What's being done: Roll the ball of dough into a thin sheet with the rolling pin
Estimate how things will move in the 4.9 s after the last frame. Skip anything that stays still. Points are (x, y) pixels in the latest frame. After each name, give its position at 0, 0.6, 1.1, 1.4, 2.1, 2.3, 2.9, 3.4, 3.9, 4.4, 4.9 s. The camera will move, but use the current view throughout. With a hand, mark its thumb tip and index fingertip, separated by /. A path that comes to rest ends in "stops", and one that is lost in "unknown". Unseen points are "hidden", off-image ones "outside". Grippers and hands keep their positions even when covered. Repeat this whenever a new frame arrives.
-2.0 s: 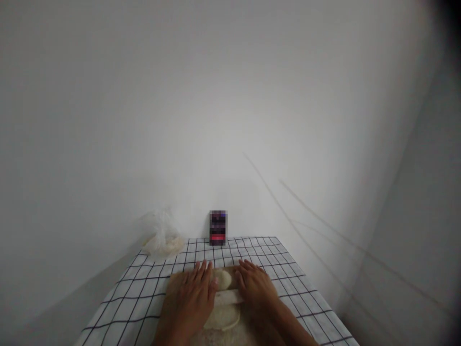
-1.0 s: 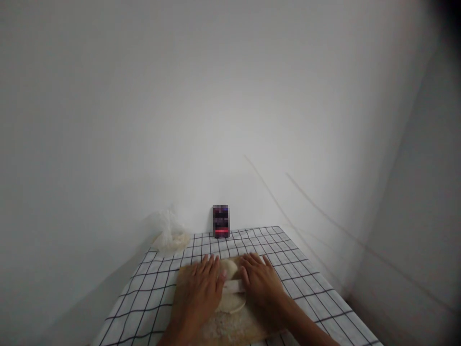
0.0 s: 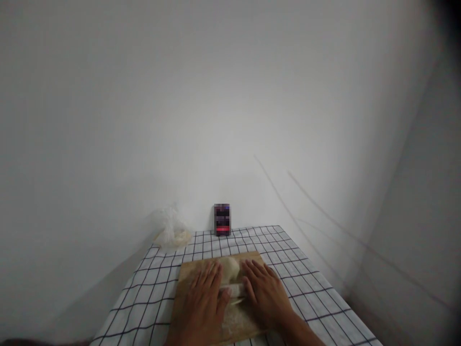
floured wooden rolling pin: (232, 290) (233, 287) (233, 300) (226, 316) (230, 289) (232, 288) (238, 300) (239, 305) (237, 297) (240, 309) (237, 294)
flattened round of dough: (228, 280) (231, 278) (229, 280) (228, 286) (226, 303) (227, 304) (230, 307) (231, 294) (231, 305) (232, 294) (231, 302)
left hand: (227, 293)/(225, 268) (227, 283)/(223, 260) (220, 283)/(226, 270) (235, 260)/(237, 257) (213, 282)/(216, 268) (211, 280)/(216, 263) (222, 288)/(224, 267) (221, 296)/(222, 272) (220, 285)/(220, 265) (224, 303)/(224, 275) (221, 284)/(222, 265)
right hand: (246, 280)/(241, 265) (246, 275)/(243, 261) (245, 307)/(248, 298) (240, 327)/(248, 305) (242, 281)/(253, 280) (246, 265)/(251, 274) (259, 286)/(251, 276) (257, 294)/(251, 280) (255, 277)/(248, 268) (262, 299)/(254, 283) (248, 273)/(242, 266)

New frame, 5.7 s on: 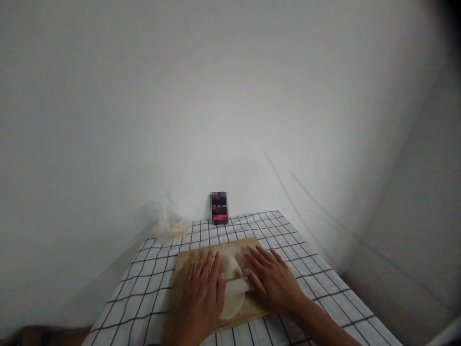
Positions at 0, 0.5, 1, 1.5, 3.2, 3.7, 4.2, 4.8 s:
floured wooden rolling pin: (235, 286) (237, 285) (238, 304) (235, 278) hidden (266, 264) (248, 268) (229, 272)
flattened round of dough: (230, 294) (231, 293) (225, 283) (229, 288) (213, 288) (224, 280) (222, 286) (222, 283)
left hand: (221, 279)/(222, 257) (222, 272)/(222, 252) (225, 310)/(226, 277) (221, 270)/(220, 252) (223, 251)/(222, 264) (233, 249)/(235, 234) (222, 254)/(228, 247) (219, 253)/(221, 250)
right hand: (246, 272)/(243, 256) (251, 270)/(245, 257) (255, 309)/(249, 278) (242, 254)/(240, 253) unknown

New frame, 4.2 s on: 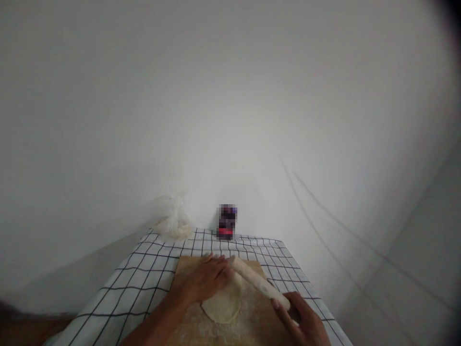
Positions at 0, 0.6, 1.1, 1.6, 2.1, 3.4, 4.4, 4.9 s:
floured wooden rolling pin: (252, 289) (231, 288) (233, 286) (237, 288) (240, 297) (239, 305) (237, 285) (241, 300)
flattened round of dough: (221, 301) (221, 299) (223, 297) (227, 297) (228, 294) (230, 290) (228, 293) (232, 284)
left hand: (228, 266)/(233, 262) (226, 265)/(226, 262) (222, 268)/(222, 260) (222, 268)/(222, 257) (224, 273)/(225, 259) (222, 284)/(226, 267) (227, 269)/(225, 255) (233, 291)/(230, 267)

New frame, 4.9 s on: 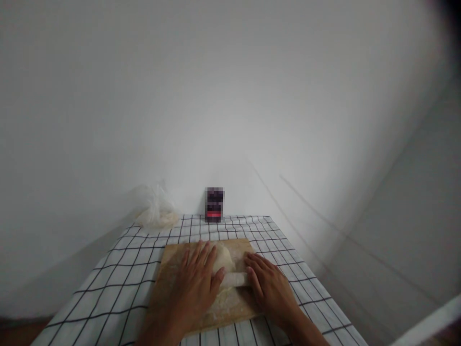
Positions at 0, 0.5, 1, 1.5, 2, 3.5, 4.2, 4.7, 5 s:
floured wooden rolling pin: (230, 280) (228, 294) (217, 317) (221, 304) (221, 274) (231, 285) (228, 272) (232, 287) (230, 282)
flattened round of dough: (221, 266) (219, 266) (213, 278) (215, 280) (217, 286) (224, 273) (221, 278) (225, 274) (224, 272)
left hand: (222, 273)/(218, 250) (210, 280)/(214, 261) (229, 257)/(232, 251) (225, 256)/(232, 251) (209, 261)/(211, 248) (219, 277)/(220, 254) (214, 258)/(216, 241) (218, 276)/(221, 255) (215, 270)/(220, 252)
right hand: (249, 270)/(242, 261) (243, 304)/(250, 293) (237, 326)/(246, 302) (244, 308)/(250, 296) (237, 271)/(245, 268) (250, 275)/(242, 264) (242, 252)/(236, 247) (249, 278)/(241, 268) (247, 269)/(240, 267)

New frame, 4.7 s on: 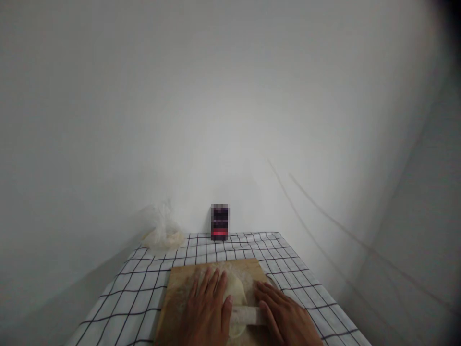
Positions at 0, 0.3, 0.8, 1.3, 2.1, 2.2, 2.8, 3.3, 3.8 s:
floured wooden rolling pin: (242, 315) (240, 309) (236, 292) (243, 309) (240, 297) (239, 294) (247, 320) (243, 303) (242, 296)
left hand: (227, 303)/(229, 277) (223, 295)/(227, 274) (217, 275)/(220, 264) (226, 293)/(228, 274) (224, 283)/(224, 268) (223, 278)/(223, 264) (237, 325)/(234, 287) (235, 300)/(227, 271) (234, 286)/(226, 262)
right hand: (260, 305)/(251, 293) (257, 293)/(249, 292) (249, 266)/(252, 278) (260, 298)/(251, 288) (251, 272)/(248, 274) (249, 265)/(247, 268) (265, 321)/(256, 296) (254, 284)/(248, 275) (251, 273)/(245, 269)

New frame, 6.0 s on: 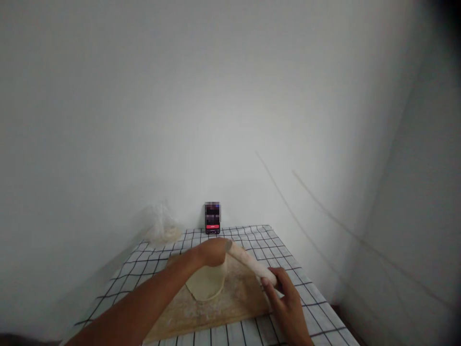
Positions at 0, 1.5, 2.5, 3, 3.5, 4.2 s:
floured wooden rolling pin: (253, 264) (218, 278) (218, 277) (220, 287) stops
flattened round of dough: hidden (210, 282) (212, 269) (212, 273) stops
right hand: (263, 279)/(264, 280) (234, 261)/(229, 252) (230, 258)/(229, 254) (235, 276)/(232, 267) (234, 272)/(231, 264) (234, 277)/(231, 270)

